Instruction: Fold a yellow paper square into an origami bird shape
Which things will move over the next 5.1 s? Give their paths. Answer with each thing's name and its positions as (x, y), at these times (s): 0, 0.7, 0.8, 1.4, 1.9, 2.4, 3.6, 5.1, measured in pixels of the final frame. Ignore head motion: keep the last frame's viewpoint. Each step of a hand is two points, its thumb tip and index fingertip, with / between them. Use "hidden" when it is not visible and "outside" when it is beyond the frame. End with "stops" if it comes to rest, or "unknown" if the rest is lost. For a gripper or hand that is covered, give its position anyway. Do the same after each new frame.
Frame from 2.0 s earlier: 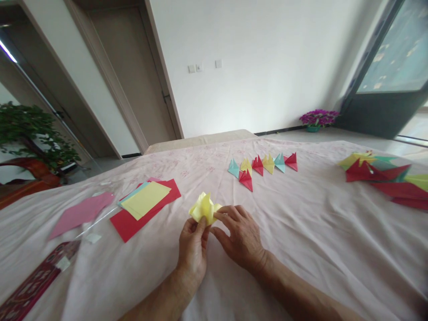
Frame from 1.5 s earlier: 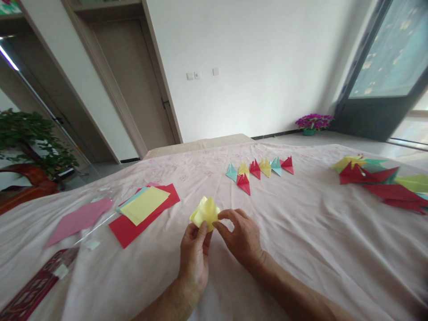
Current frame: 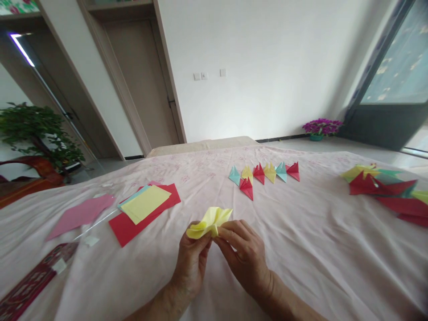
yellow folded origami paper: (210, 222) (208, 224) (210, 223) (208, 227) (215, 239) (208, 222) (211, 219) (211, 220)
left hand: (211, 231)/(206, 225) (210, 231)/(205, 229) (210, 232)/(205, 229) (211, 233)/(204, 236) (218, 242)/(207, 244) (213, 231)/(208, 226) (213, 228)/(212, 228) (215, 229)/(212, 224)
right hand: (218, 236)/(213, 232) (217, 238)/(213, 237) (218, 237)/(213, 236) (221, 237)/(217, 239) (221, 228)/(228, 236) (233, 223)/(230, 222) (229, 225)/(228, 228) (224, 229)/(220, 214)

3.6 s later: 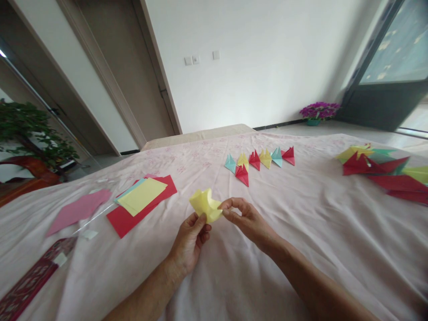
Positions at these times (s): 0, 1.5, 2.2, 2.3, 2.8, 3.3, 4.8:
right hand: (223, 210)/(222, 213) (218, 214)/(215, 201) (218, 212)/(215, 200) (218, 211)/(216, 198) (216, 212)/(216, 206) (217, 210)/(216, 216) (216, 219)/(209, 216)

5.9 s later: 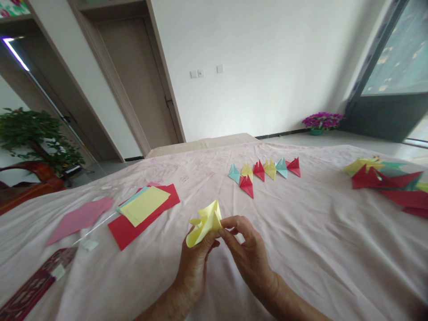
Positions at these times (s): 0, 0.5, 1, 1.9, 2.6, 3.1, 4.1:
yellow folded origami paper: (206, 224) (208, 224) (211, 227) (212, 229) (212, 231) (214, 229) (210, 227)
left hand: (215, 231)/(213, 223) (215, 230)/(210, 223) (218, 236)/(215, 230) (221, 237)/(218, 229) (222, 234)/(217, 228) (223, 235)/(218, 229) (220, 233)/(217, 230)
right hand: (222, 229)/(220, 229) (225, 225)/(223, 225) (224, 226)/(223, 231) (224, 221)/(226, 233) (225, 225)/(229, 230) (227, 221)/(229, 224) (219, 232)/(220, 234)

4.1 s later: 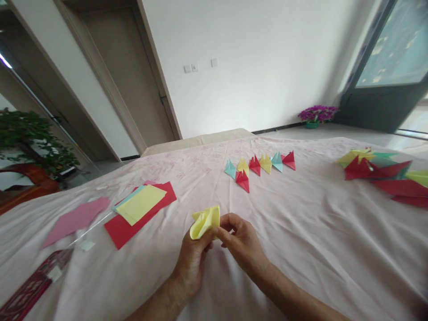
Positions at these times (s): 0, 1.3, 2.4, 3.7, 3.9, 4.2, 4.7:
yellow folded origami paper: (205, 222) (212, 216) (218, 221) (212, 219) (211, 219) (212, 218) (207, 216)
left hand: (215, 228)/(213, 225) (208, 224)/(206, 220) (210, 236)/(212, 224) (205, 219)/(206, 232) (205, 218)/(208, 231) (207, 218)/(209, 230) (203, 216)/(205, 227)
right hand: (214, 227)/(215, 228) (212, 223)/(215, 226) (215, 226)/(214, 222) (232, 226)/(217, 213) (238, 231)/(216, 213) (227, 221)/(224, 221) (220, 225)/(218, 229)

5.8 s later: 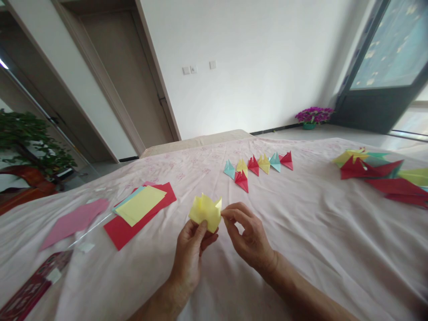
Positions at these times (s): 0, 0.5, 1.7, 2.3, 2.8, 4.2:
yellow folded origami paper: (206, 213) (206, 214) (207, 220) (209, 226) (208, 226) (209, 221)
left hand: (208, 221)/(209, 218) (208, 224)/(209, 221) (214, 233)/(209, 225) (214, 239)/(210, 236) (216, 241)/(207, 237) (210, 226)/(209, 224)
right hand: (227, 220)/(220, 217) (222, 220)/(216, 220) (222, 230)/(220, 229) (225, 234)/(221, 233) (224, 224)/(221, 230) (222, 224)/(223, 227)

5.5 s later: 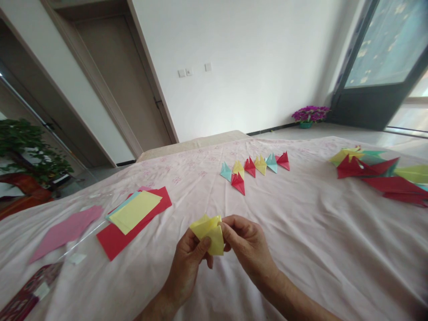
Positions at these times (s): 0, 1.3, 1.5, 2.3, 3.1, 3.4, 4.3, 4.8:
yellow folded origami paper: (209, 234) (206, 232) (206, 232) (203, 229) (207, 223) stops
left hand: (210, 236)/(212, 229) (209, 237)/(206, 231) (208, 237)/(207, 231) (205, 232)/(205, 227) (197, 239)/(193, 229) (200, 233)/(201, 231) (202, 233)/(203, 230) (202, 233)/(209, 234)
right hand: (217, 224)/(216, 233) (218, 226)/(218, 233) (218, 224)/(221, 226) (212, 228)/(213, 235) (212, 228)/(215, 232) (211, 230)/(213, 231) (205, 234)/(206, 235) (207, 233)/(206, 235)

